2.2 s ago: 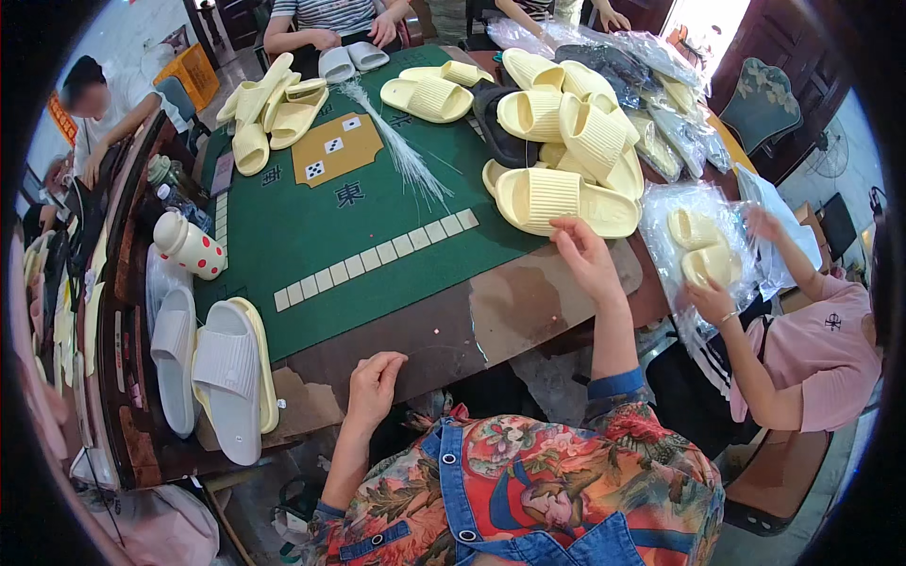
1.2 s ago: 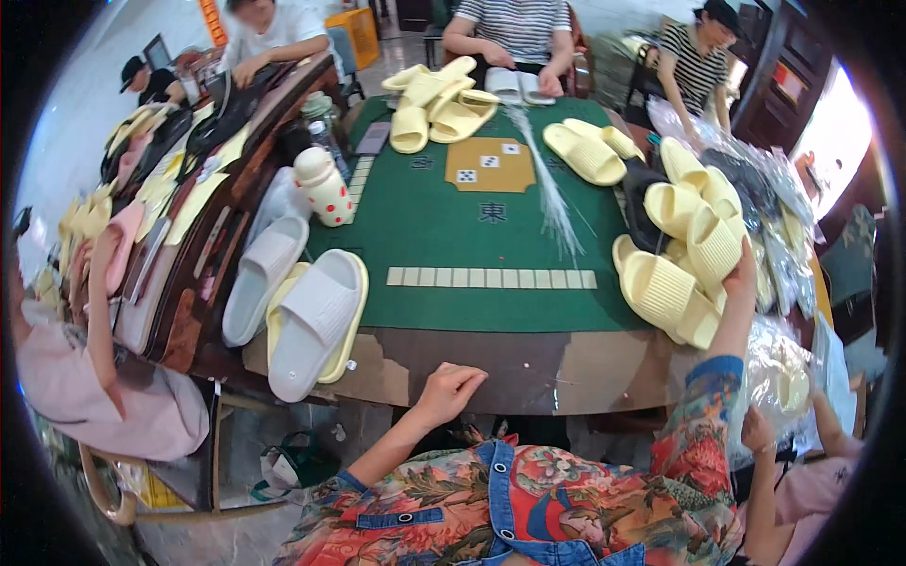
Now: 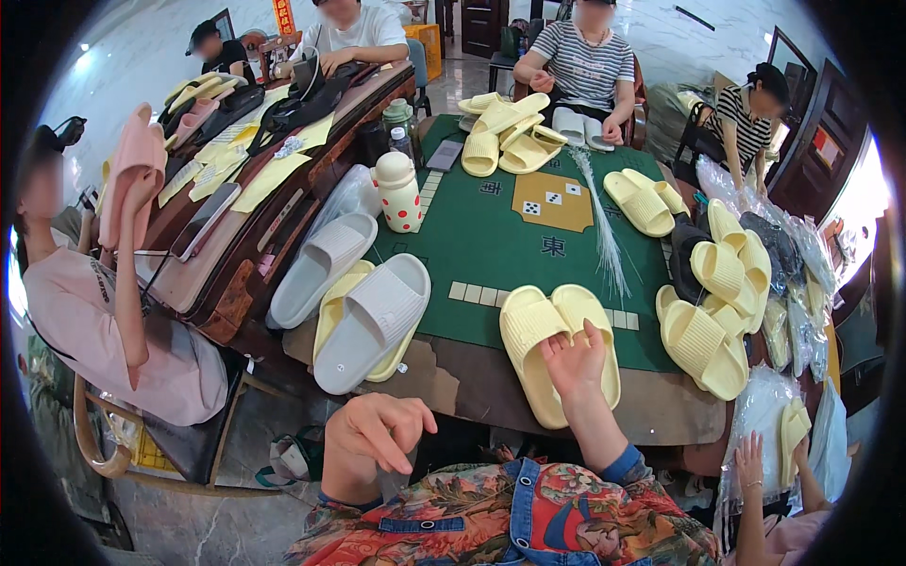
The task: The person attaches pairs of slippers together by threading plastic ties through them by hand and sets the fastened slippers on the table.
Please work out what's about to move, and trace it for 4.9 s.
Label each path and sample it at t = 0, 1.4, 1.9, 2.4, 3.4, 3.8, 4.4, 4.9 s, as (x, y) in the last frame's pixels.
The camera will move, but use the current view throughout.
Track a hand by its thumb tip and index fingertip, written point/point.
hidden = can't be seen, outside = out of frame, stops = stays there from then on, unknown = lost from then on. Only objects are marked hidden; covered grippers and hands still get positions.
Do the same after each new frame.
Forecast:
pale yellow slipper: (535, 351) (533, 346) (533, 346) (533, 346) (522, 353) (516, 343) (508, 374) (508, 374)
thin plastic tie with needle: hidden (514, 394) (530, 360) (504, 382) hidden hidden (569, 359) (616, 346)
left hand: (387, 469)/(408, 468) (485, 384)/(486, 377) (387, 341)/(392, 348) (500, 389)/(500, 395) (511, 285)/(509, 290) (515, 296)/(509, 303) (469, 227)/(476, 239) (562, 289)/(555, 291)
right hand: (588, 321)/(569, 314) (546, 411)/(534, 414) (655, 363)/(649, 368) (670, 352)/(667, 335) (518, 330)/(514, 333) (512, 327)/(512, 326) (578, 370)/(569, 366) (605, 353)/(593, 351)

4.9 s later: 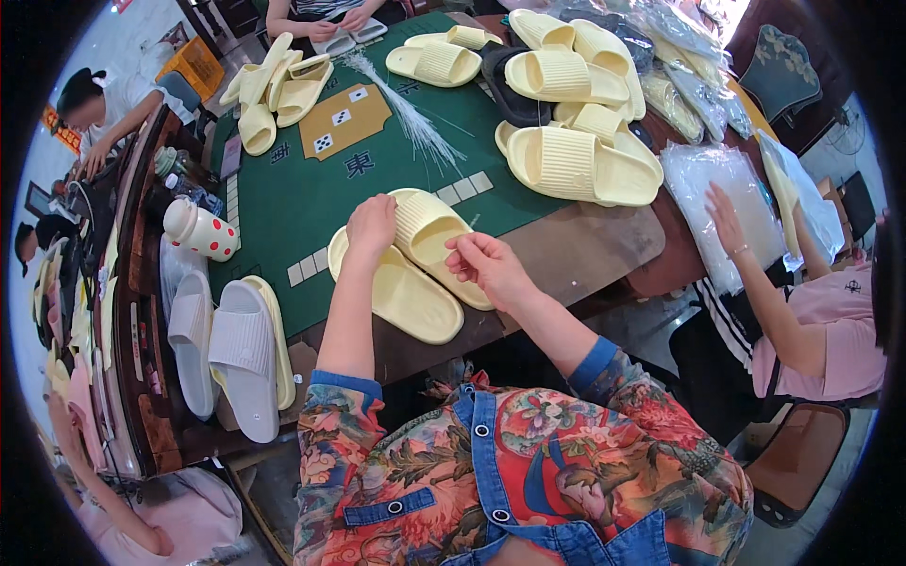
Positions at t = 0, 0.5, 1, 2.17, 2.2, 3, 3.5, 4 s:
pale yellow slipper: (437, 241) (456, 253) (453, 252) (397, 286) stops
thin plastic tie with needle: (471, 225) hidden hidden (355, 211) (356, 212) (345, 224) stops
left hand: (387, 201)/(386, 206) (407, 220)/(406, 228) (406, 224)/(399, 229) (323, 226)/(340, 220) (324, 226)/(340, 216) (339, 233)/(342, 236) stops
right hand: (463, 239)/(450, 246) (436, 248)/(436, 246) (426, 248)/(431, 238) (356, 221)/(357, 224) (361, 217)/(360, 221) (355, 226)/(353, 224) stops

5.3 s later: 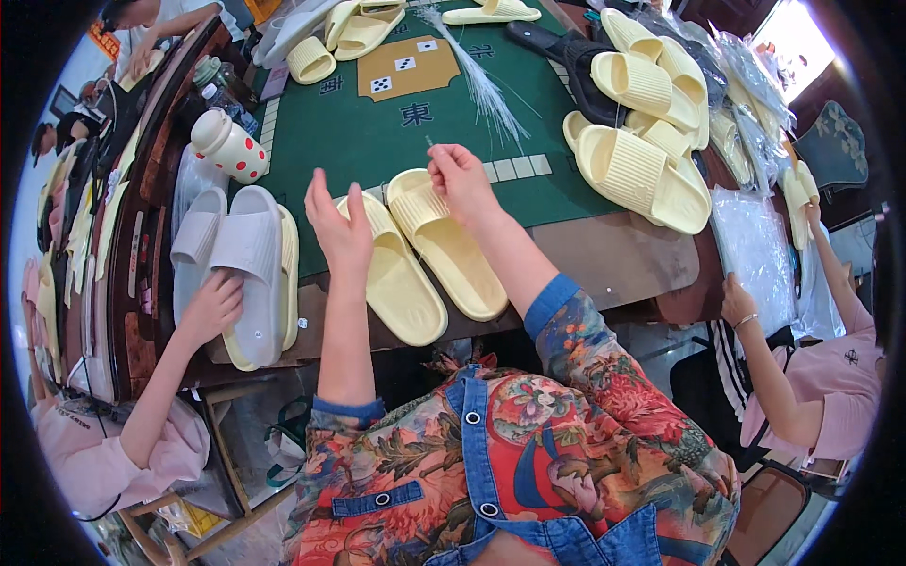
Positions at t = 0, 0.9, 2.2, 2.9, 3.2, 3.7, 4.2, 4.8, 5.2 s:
pale yellow slipper: (394, 273) (347, 236) (238, 210) (229, 268) (229, 271) (210, 282) stops
pale yellow slipper: (444, 243) (413, 274) (319, 257) (193, 282) (189, 281) (182, 294) stops
thin plastic tie with needle: (429, 143) (436, 177) (522, 195) (521, 201) (517, 197) (516, 201) (515, 201) (476, 239) (483, 286)
left hand: (351, 190)/(336, 180) (400, 244)/(389, 226) (292, 250)/(281, 214) (214, 267)/(201, 267) (221, 267)/(197, 270) (333, 299)/(294, 267) (286, 296)/(262, 269) (448, 315)/(433, 270) (401, 326)/(414, 335)
right hand: (433, 148)/(428, 154) (441, 186)/(430, 194) (533, 198)/(531, 203) (531, 202)/(531, 207) (529, 201)/(529, 206) (526, 204)/(528, 209) (525, 205)/(528, 209) (487, 231)/(476, 245) (628, 179)/(612, 179)

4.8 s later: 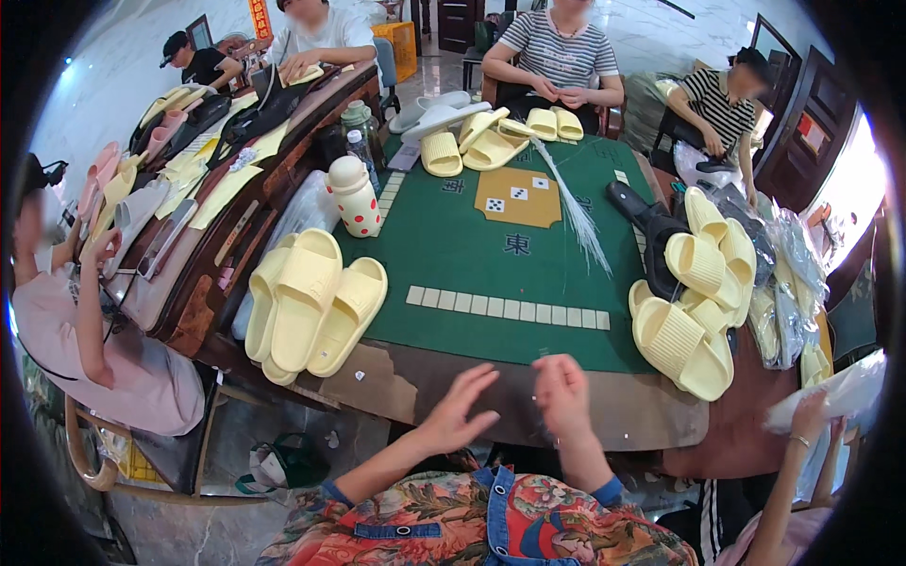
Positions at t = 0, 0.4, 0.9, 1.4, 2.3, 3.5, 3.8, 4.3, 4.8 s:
pale yellow slipper: (682, 348) (682, 348) (682, 348) (682, 348) (664, 341) (682, 308) (544, 330) (441, 361) (437, 359)
pale yellow slipper: (701, 267) (701, 267) (701, 267) (701, 267) (701, 267) (689, 257) (586, 281) (502, 350) (499, 359)
thin plastic tie with needle: (539, 362) (532, 400) (543, 380) hidden hidden hidden hidden hidden hidden
left hand: (494, 415)/(497, 376) (451, 411)/(457, 421) (445, 382)/(452, 382) (453, 380)/(457, 378) (446, 381)/(449, 379) (457, 383)/(458, 379) (454, 387)/(451, 369) (432, 356)/(409, 321) (480, 422)/(485, 437)
right hand: (551, 359)/(538, 367) (669, 343)/(656, 341) (659, 355)/(648, 357) (731, 331)/(731, 328) (703, 327)/(699, 321) (696, 270)/(693, 274) (591, 319)/(592, 313) (496, 348)/(488, 349) (637, 327)/(617, 314)

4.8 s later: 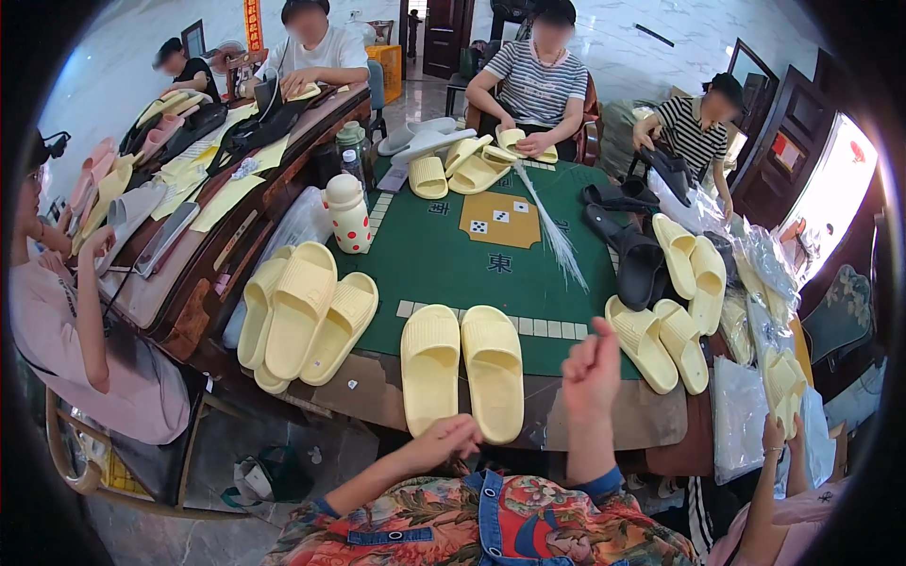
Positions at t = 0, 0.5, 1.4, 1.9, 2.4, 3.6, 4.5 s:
left hand: (472, 426)/(477, 441) (440, 424)/(437, 420) (399, 313)/(397, 314) (435, 310)/(428, 312) (443, 316)/(432, 318) (498, 313)/(494, 315) (495, 314)/(493, 320)
right hand: (615, 334)/(597, 322) (513, 384)/(497, 381) (469, 407)/(458, 413) (427, 358)/(421, 359) (424, 345)/(421, 348) (496, 388)/(490, 395) (486, 348)/(489, 339)

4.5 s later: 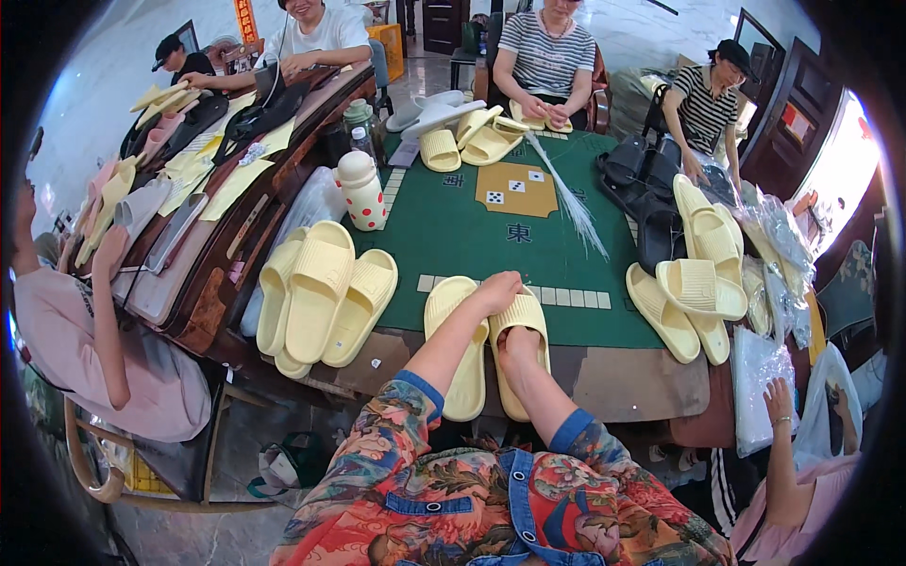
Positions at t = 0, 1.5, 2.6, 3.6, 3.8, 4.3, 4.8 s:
pale yellow slipper: (456, 350) (456, 350) (453, 336) (447, 247) (290, 195) (283, 256) (277, 242)
pale yellow slipper: (520, 340) (513, 342) (513, 342) (491, 314) (355, 228) (329, 273) (309, 265)
thin plastic tie with needle: hidden (498, 264) (534, 265) (595, 325) (597, 328) (588, 332) (584, 330)
left hand: (519, 284)/(516, 290) (487, 270)/(491, 272) (496, 341)/(472, 317) (460, 302)/(447, 278) (305, 213)/(298, 198) (309, 248)/(294, 229) (283, 243)/(276, 228)
right hand: (511, 319)/(514, 309) (511, 264)/(510, 268) (537, 269)/(534, 272) (603, 328)/(600, 333) (601, 332)/(598, 337) (593, 336)/(591, 340) (588, 335)/(588, 339)

